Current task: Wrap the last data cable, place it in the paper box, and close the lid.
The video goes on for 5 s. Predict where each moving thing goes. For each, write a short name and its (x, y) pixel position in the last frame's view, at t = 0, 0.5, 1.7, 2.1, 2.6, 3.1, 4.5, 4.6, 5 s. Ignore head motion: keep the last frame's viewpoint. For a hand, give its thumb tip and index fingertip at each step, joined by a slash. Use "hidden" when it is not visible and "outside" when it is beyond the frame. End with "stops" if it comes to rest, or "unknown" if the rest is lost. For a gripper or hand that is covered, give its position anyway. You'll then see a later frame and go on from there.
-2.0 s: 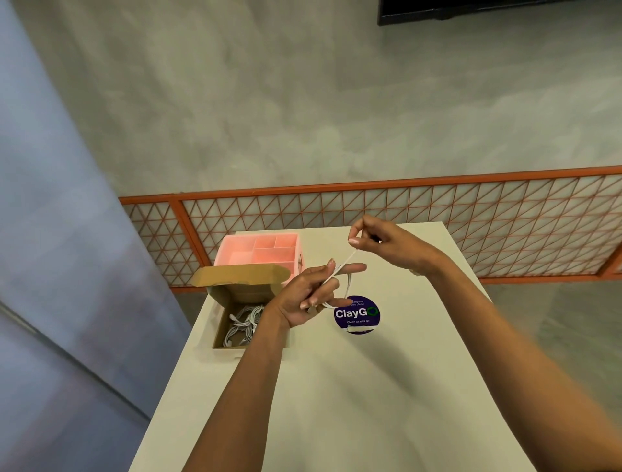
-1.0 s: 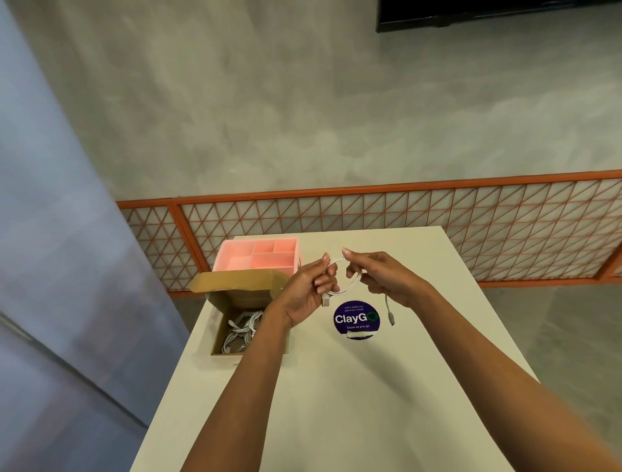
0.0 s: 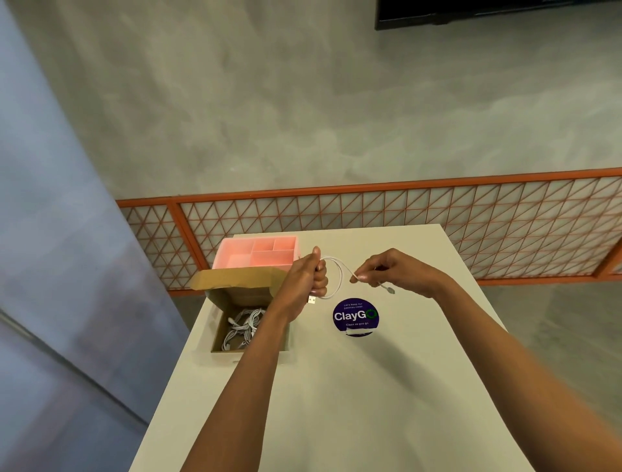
white data cable: (333, 277) (346, 291) (327, 279) (329, 288) (335, 296) (340, 291) (326, 291) (326, 291) (317, 292)
left hand: (320, 249)/(316, 271) (347, 263)/(332, 281) (319, 251)/(318, 272) (321, 261)/(328, 278) (328, 270)/(340, 284) (331, 265)/(339, 285) (323, 264)/(328, 277) (323, 265)/(328, 278) (315, 263)/(321, 273)
right hand: (358, 277)/(351, 282) (358, 246)/(358, 247) (337, 272)/(341, 268) (333, 264)/(326, 265) (349, 252)/(342, 257) (358, 253)/(350, 253) (324, 284)/(320, 294) (324, 292)/(322, 296) (329, 282)/(325, 283)

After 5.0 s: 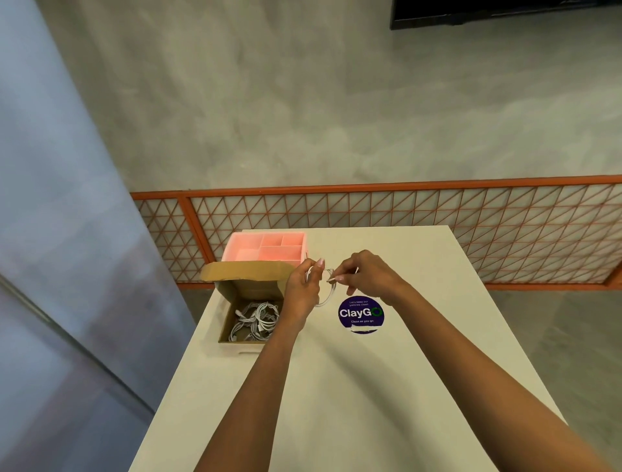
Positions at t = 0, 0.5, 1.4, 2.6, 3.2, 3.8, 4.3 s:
left hand: (323, 258)/(329, 268) (317, 260)/(322, 267) (342, 269)/(343, 272) (334, 257)/(335, 257) (328, 265)/(328, 265) (326, 267)/(325, 273) (344, 267)/(344, 264)
right hand: (337, 277)/(332, 278) (348, 269)/(339, 270) (362, 259)/(354, 258) (331, 279)/(328, 279) (339, 279)/(334, 277) (351, 272)/(343, 273) (359, 260)/(351, 259)

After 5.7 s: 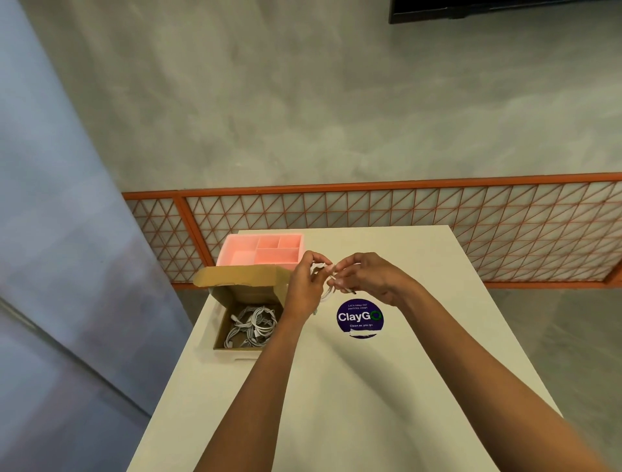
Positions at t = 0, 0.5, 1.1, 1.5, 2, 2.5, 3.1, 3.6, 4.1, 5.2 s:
white data cable: (324, 281) (327, 284) (332, 281) (327, 280) (326, 286) (327, 288) (320, 306) (313, 293) (266, 324) (234, 322)
left hand: (331, 266)/(328, 264) (334, 266)/(332, 265) (349, 268)/(342, 262) (341, 263)/(338, 259) (337, 268)/(334, 263) (338, 272)/(336, 266) (334, 297)/(334, 289) (307, 296)/(309, 290) (261, 332)/(258, 326) (224, 300)/(205, 291)
right hand: (335, 285)/(336, 271) (358, 277)/(355, 270) (353, 277)/(349, 275) (345, 275)/(346, 271) (338, 281)/(334, 287) (332, 292)/(323, 294) (333, 330)/(327, 323) (321, 309)/(319, 309) (273, 332)/(279, 332) (273, 304)/(300, 291)

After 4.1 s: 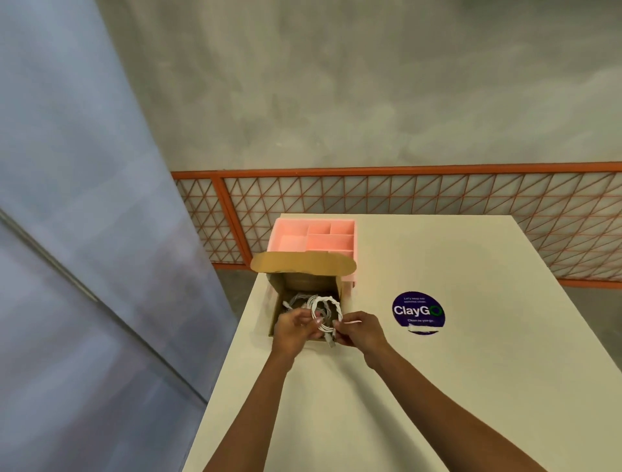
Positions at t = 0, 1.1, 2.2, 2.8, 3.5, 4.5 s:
white data cable: (326, 314) (289, 310) hidden hidden hidden hidden
brown cardboard box: (306, 298) (299, 299) (295, 309) (298, 308) stops
left hand: (320, 322)/(315, 315) (279, 286)/(258, 276) (274, 329)/(274, 320) (272, 330)/(267, 323) (279, 325)/(267, 333) (279, 330)/(264, 325)
right hand: (333, 324)/(339, 324) (330, 294)/(357, 281) (320, 335)/(322, 297) (329, 334)/(325, 309) (321, 330)/(326, 316) (326, 322)/(328, 324)

